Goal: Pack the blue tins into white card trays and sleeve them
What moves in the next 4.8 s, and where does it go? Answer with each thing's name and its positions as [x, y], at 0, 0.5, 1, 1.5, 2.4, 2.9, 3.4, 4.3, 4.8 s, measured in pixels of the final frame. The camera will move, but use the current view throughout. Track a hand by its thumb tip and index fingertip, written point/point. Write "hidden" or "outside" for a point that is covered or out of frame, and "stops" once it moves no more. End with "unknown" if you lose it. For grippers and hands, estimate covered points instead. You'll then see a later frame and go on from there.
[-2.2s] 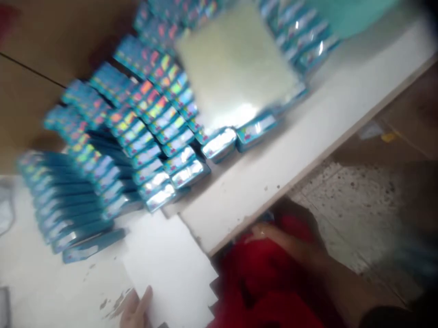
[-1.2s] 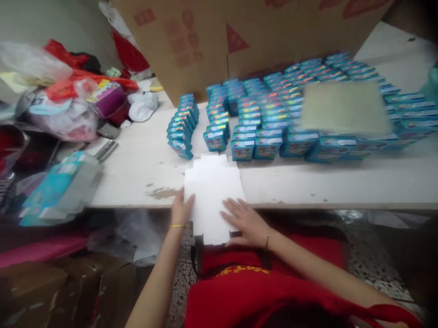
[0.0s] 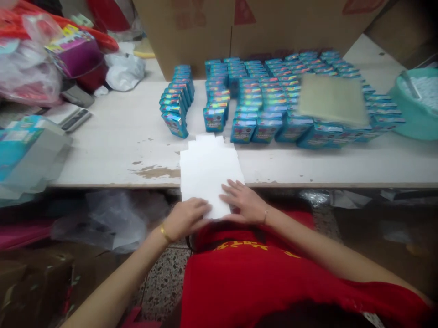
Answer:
stack of flat white card blanks: [211, 176] [210, 174] [211, 175] [212, 174] [210, 172] [211, 167] [209, 165] [212, 167] [212, 170]
left hand: [210, 219]/[211, 211] [210, 217]/[212, 212] [214, 222]/[212, 212] [213, 219]/[212, 213] [208, 199]/[212, 200] [211, 187]/[207, 190] [211, 183]/[210, 179] [217, 194]/[215, 181] [215, 199]/[215, 199]
right hand: [224, 221]/[221, 196] [230, 209]/[224, 207] [226, 223]/[223, 206] [225, 221]/[223, 206] [222, 195]/[224, 198] [221, 181]/[230, 192] [217, 195]/[217, 176] [214, 195]/[216, 182] [222, 195]/[222, 198]

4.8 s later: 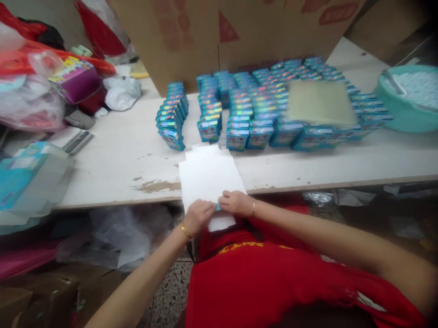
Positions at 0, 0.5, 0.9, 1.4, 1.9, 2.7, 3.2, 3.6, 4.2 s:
stack of flat white card blanks: [211, 180] [213, 183] [217, 179] [215, 181] [214, 181] [214, 179] [217, 173] [202, 178] [217, 201]
white and teal card tray: hidden hidden hidden hidden hidden hidden hidden [182, 177] [184, 166]
left hand: [215, 209]/[216, 210] [212, 215]/[201, 190] [204, 204]/[202, 210] [220, 209]/[220, 218] [222, 205]/[222, 214] [196, 179]/[195, 186] [200, 194]/[204, 196] unknown
right hand: [222, 205]/[223, 207] [238, 211]/[241, 179] [255, 184]/[250, 175] [244, 180]/[242, 177] [243, 180]/[243, 178] [233, 223]/[226, 207] [251, 192]/[241, 176] [237, 200]/[217, 192] [214, 175]/[214, 180]

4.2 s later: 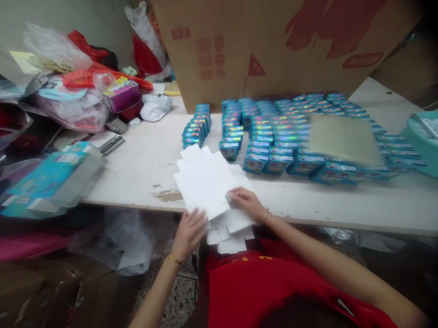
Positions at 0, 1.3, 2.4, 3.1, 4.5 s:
white and teal card tray: [204, 182] [212, 189] [219, 185] [214, 185] [214, 184]
left hand: [205, 231]/[208, 217] [214, 219]/[216, 216] [223, 214]/[225, 210] [214, 219]/[196, 200] [219, 209]/[215, 202]
right hand: [232, 196]/[231, 201] [239, 211]/[237, 214] [242, 216]/[226, 206] [243, 210]/[226, 206] [235, 219]/[222, 210]

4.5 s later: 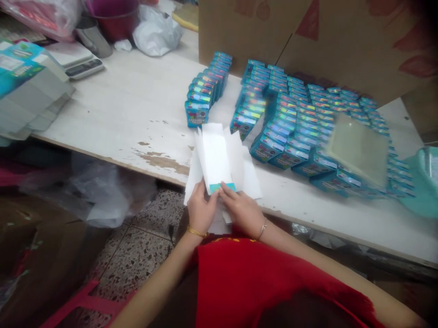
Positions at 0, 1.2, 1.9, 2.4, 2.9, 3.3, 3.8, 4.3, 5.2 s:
white and teal card tray: [217, 161] [218, 170] [226, 166] [220, 167] [220, 166] [215, 176] [208, 193] [211, 192] [217, 173]
left hand: [216, 191]/[213, 181] [213, 211]/[202, 172] [223, 177]/[213, 175] [219, 183]/[211, 180] [210, 182]/[210, 182] [223, 201]/[222, 200] [237, 162]/[233, 162] [237, 158]/[231, 157] [204, 213]/[218, 195]
right hand: [230, 204]/[218, 191] [235, 198]/[233, 204] [254, 179]/[247, 182] [229, 186]/[227, 188] [232, 185]/[227, 187] [246, 172]/[250, 165] [246, 169]/[243, 168] [241, 160]/[240, 155] [224, 196]/[222, 195]

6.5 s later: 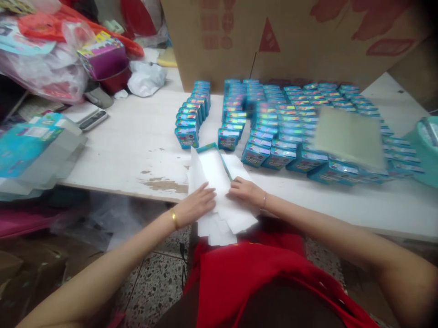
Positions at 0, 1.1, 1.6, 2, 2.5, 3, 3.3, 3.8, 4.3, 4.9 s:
white and teal card tray: [214, 178] [214, 172] [214, 166] [215, 165] [213, 167] [213, 169] [223, 179] [227, 184] [227, 185] [213, 179]
left hand: [214, 206]/[213, 206] [220, 191]/[218, 195] unknown
right hand: [230, 194]/[231, 196] [239, 205]/[228, 194] [230, 184]/[227, 177] [229, 194]/[223, 189] [227, 188]/[226, 193] [227, 191]/[230, 195] [247, 192]/[250, 197] [238, 200]/[233, 192] [266, 182]/[256, 172] [244, 190]/[234, 187]

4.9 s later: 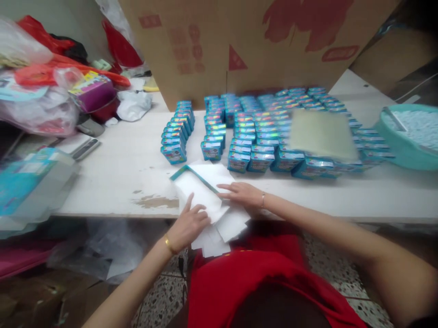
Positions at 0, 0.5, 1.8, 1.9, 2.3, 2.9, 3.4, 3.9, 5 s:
left hand: [207, 220]/[208, 224] [198, 210]/[199, 216] [193, 211]/[192, 195] [194, 213]/[178, 194] [199, 202]/[186, 190] [198, 204]/[182, 190] [198, 201]/[181, 191] [193, 207]/[193, 209] [199, 210]/[200, 212]
right hand: [230, 198]/[220, 196] [217, 210]/[217, 209] [217, 205]/[208, 195] [216, 205]/[207, 194] [212, 203]/[208, 189] [209, 213]/[206, 205] [207, 208]/[209, 210] [226, 205]/[231, 208] [228, 208]/[221, 206]

